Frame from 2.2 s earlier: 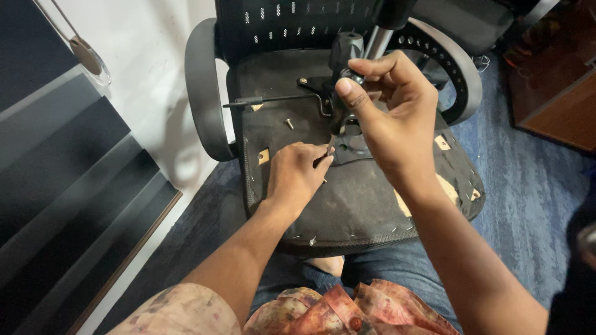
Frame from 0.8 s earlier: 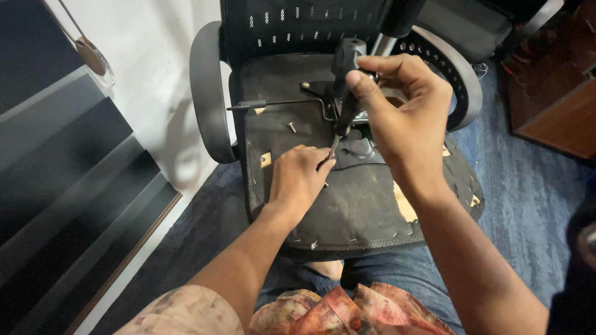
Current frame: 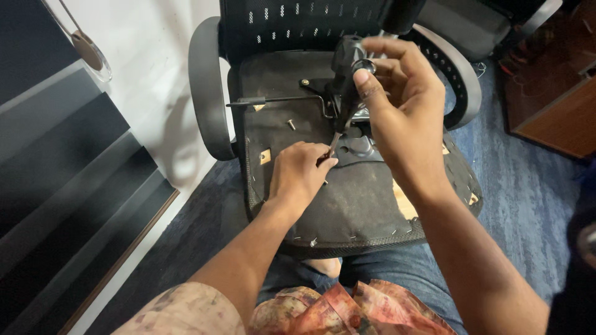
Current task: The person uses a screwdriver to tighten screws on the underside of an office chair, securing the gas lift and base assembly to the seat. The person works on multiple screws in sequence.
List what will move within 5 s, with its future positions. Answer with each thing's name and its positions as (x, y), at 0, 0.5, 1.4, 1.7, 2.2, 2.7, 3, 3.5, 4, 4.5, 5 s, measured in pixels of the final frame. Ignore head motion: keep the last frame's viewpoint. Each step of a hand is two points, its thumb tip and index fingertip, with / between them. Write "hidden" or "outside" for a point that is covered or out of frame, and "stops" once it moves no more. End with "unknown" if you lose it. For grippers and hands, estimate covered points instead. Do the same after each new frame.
black-handled screwdriver: (346, 109) (354, 111) (355, 111) (354, 108) (359, 106) (360, 108) (361, 110) (362, 110) (365, 107) (361, 107) (385, 114)
left hand: (336, 160)/(327, 156) (332, 159)/(328, 155) (333, 161)/(330, 153) (334, 160)/(331, 151) (332, 160)/(331, 149) (332, 163)/(327, 155) (332, 164)/(329, 152) (333, 163)/(327, 154) (336, 168)/(329, 150) (335, 168)/(330, 139) (328, 163)/(333, 151)
right hand: (360, 76)/(364, 53) (371, 68)/(375, 49) (364, 68)/(373, 67) (379, 75)/(376, 68) (384, 67)/(382, 65) (385, 71)/(385, 63) (382, 68)/(385, 63) (380, 70)/(384, 60) (393, 65)/(397, 49) (388, 62)/(393, 49) (411, 70)/(413, 60)

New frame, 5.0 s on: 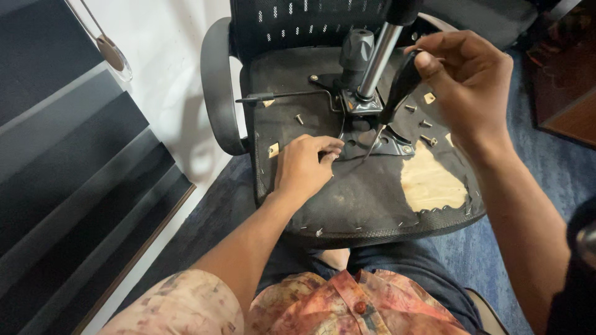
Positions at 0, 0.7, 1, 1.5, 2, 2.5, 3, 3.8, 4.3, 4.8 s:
black-handled screwdriver: (392, 102) (408, 106) (435, 105) (465, 96) (465, 98) (466, 98) (458, 97) (454, 101) stops
left hand: (336, 154)/(342, 142) (338, 154)/(340, 144) (340, 153)/(340, 144) (340, 157)/(340, 145) (341, 151)/(345, 145) (373, 158)/(375, 145) (418, 148)/(416, 142) (415, 151)/(407, 148) (415, 149)/(409, 149) (415, 149)/(417, 144)
right hand: (418, 57)/(421, 46) (425, 64)/(440, 48) (470, 60)/(473, 41) (491, 53)/(511, 36) (483, 57)/(514, 44) (475, 58)/(518, 56) (473, 59)/(503, 65) (474, 58)/(495, 64) (472, 43)/(493, 53) (471, 50)/(486, 64)

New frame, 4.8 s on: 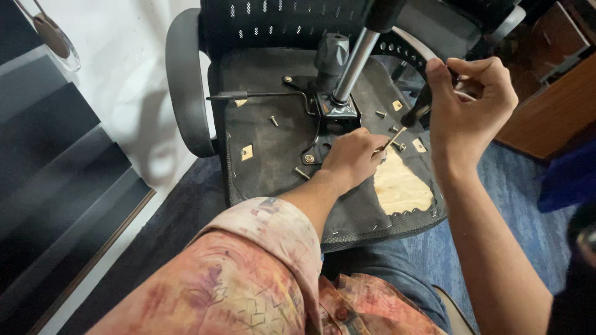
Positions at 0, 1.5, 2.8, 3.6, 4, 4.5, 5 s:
black-handled screwdriver: (417, 110) (424, 115) (427, 112) (429, 112) (425, 114) stops
right hand: (434, 60)/(447, 73) (454, 74)/(462, 82) (467, 70)/(467, 70) (464, 75)/(476, 70) (449, 75)/(460, 77) (453, 68)/(467, 76) (452, 71)/(463, 82)

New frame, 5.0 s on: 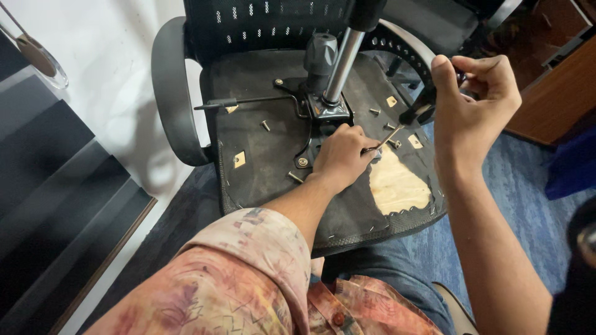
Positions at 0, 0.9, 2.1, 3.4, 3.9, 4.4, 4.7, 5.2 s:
black-handled screwdriver: (415, 110) (417, 107) (418, 103) (422, 103) (424, 104) (426, 101) (422, 105) (421, 104)
right hand: (442, 63)/(454, 74) (451, 50)/(455, 56) (458, 52)/(463, 48) (442, 54)/(459, 46) (451, 57)/(468, 65) (468, 66)/(478, 58) (453, 55)/(468, 65) (452, 58)/(465, 67)

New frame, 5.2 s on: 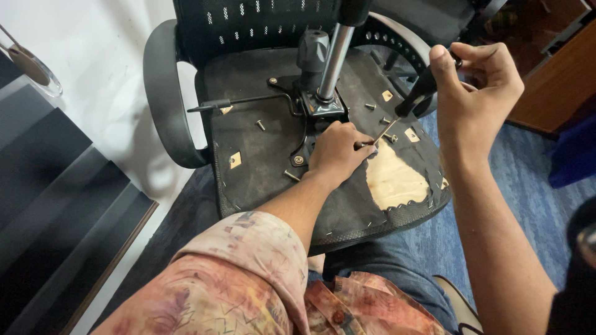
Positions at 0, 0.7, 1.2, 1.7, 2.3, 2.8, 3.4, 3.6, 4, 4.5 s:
right hand: (440, 54)/(453, 63) (451, 56)/(460, 52) (453, 54)/(460, 49) (454, 58)/(464, 53) (446, 55)/(449, 44) (448, 51)/(456, 44) (454, 49)/(457, 43) (441, 51)/(452, 54) (456, 55)/(459, 51) (456, 50)/(466, 43)

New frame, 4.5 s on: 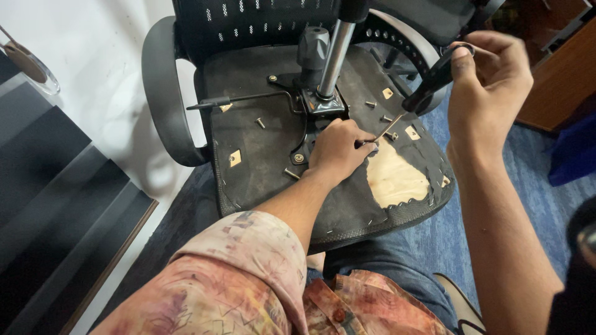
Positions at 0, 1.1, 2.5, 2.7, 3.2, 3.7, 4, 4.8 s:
right hand: (460, 47)/(470, 40) (453, 46)/(462, 38) (442, 53)/(455, 46) (448, 53)/(450, 41) (442, 47)/(449, 47) (440, 42)/(446, 34) (450, 51)/(451, 43) (448, 41)/(454, 42)

